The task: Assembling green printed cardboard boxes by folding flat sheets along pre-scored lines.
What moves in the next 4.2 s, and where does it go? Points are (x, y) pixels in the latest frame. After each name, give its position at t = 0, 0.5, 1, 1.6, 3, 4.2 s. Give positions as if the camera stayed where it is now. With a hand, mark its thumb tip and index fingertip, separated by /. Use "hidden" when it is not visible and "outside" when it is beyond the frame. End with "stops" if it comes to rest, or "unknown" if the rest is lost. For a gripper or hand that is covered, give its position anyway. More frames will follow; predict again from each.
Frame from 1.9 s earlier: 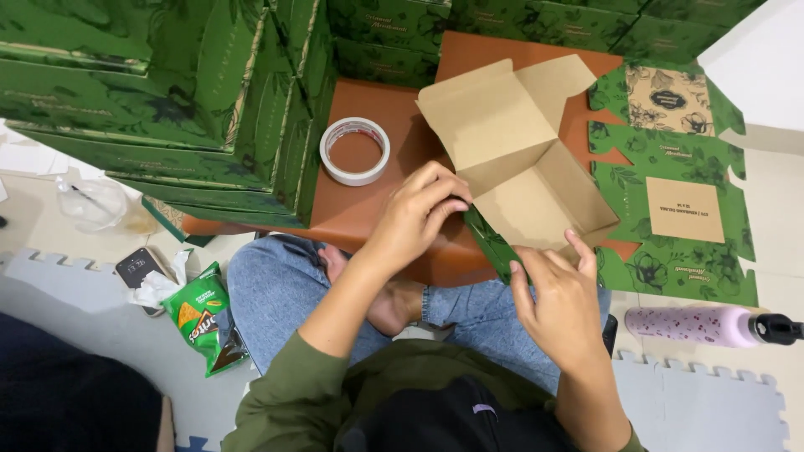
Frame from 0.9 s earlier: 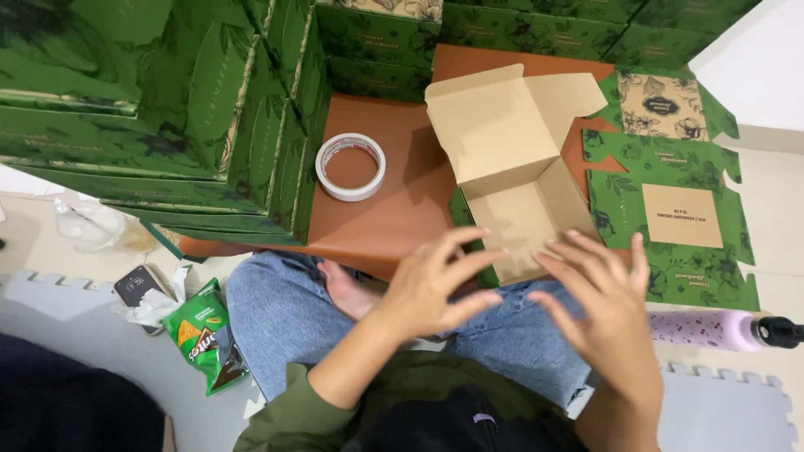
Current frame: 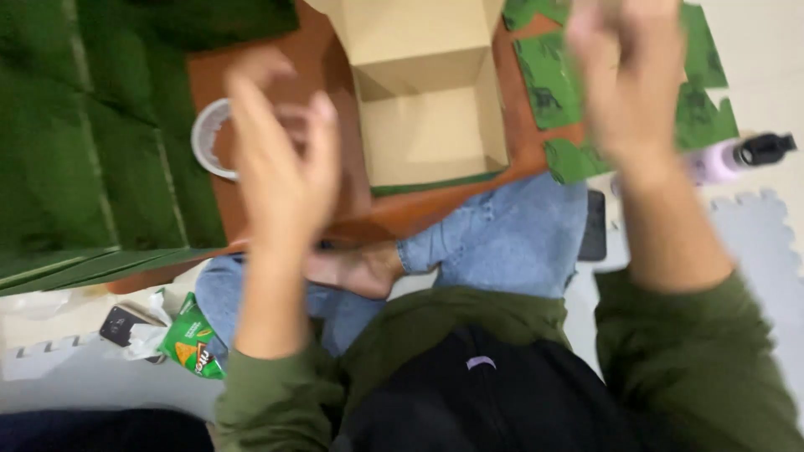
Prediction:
green printed cardboard box with tan floral lid: (427, 100) (427, 100) (425, 92) (430, 101) (408, 101) (415, 101)
left hand: (326, 108)/(282, 60) outside (290, 17)/(277, 30) (343, 145)/(318, 71) (344, 179)/(343, 129) (372, 184)/(361, 169)

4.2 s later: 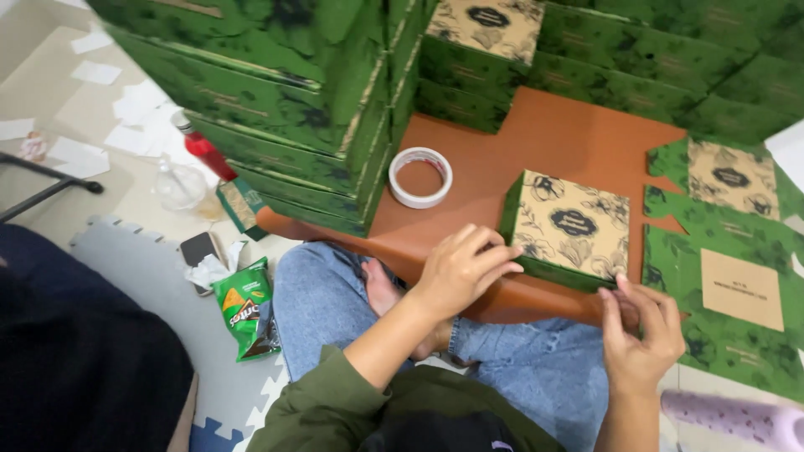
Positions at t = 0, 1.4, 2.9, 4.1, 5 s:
green printed cardboard box with tan floral lid: (568, 231) (494, 8) (467, 32) stops
flat green printed die-cut cardboard sheet: (729, 254) (729, 254) (647, 248) (549, 240) (552, 234)
left hand: (516, 263)/(518, 249) (513, 252)/(517, 228) (500, 294)/(501, 238) (488, 299)/(495, 283) (486, 248)/(502, 216)
right hand: (604, 292)/(622, 281) (530, 68)/(543, 25) (764, 342)/(755, 337) (569, 335)/(569, 312) (480, 276)/(497, 234)

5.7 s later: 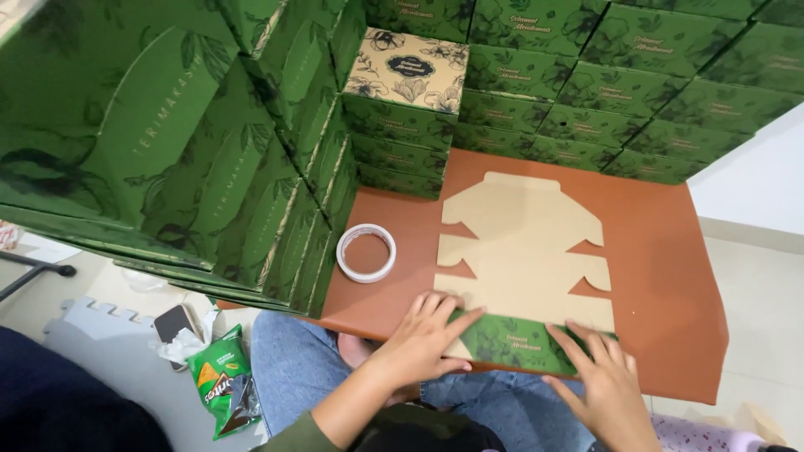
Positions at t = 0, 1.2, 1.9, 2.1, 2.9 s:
flat green printed die-cut cardboard sheet: (525, 276) (514, 298) (520, 294) stops
left hand: (465, 367)/(482, 308) (498, 333)/(490, 280) (506, 329)/(497, 274) (507, 327)/(497, 276) (515, 316)/(517, 273)
right hand: (547, 383)/(552, 329) (513, 347)/(555, 312) (537, 342)/(572, 297) (527, 307)/(556, 258) (573, 335)/(568, 318)

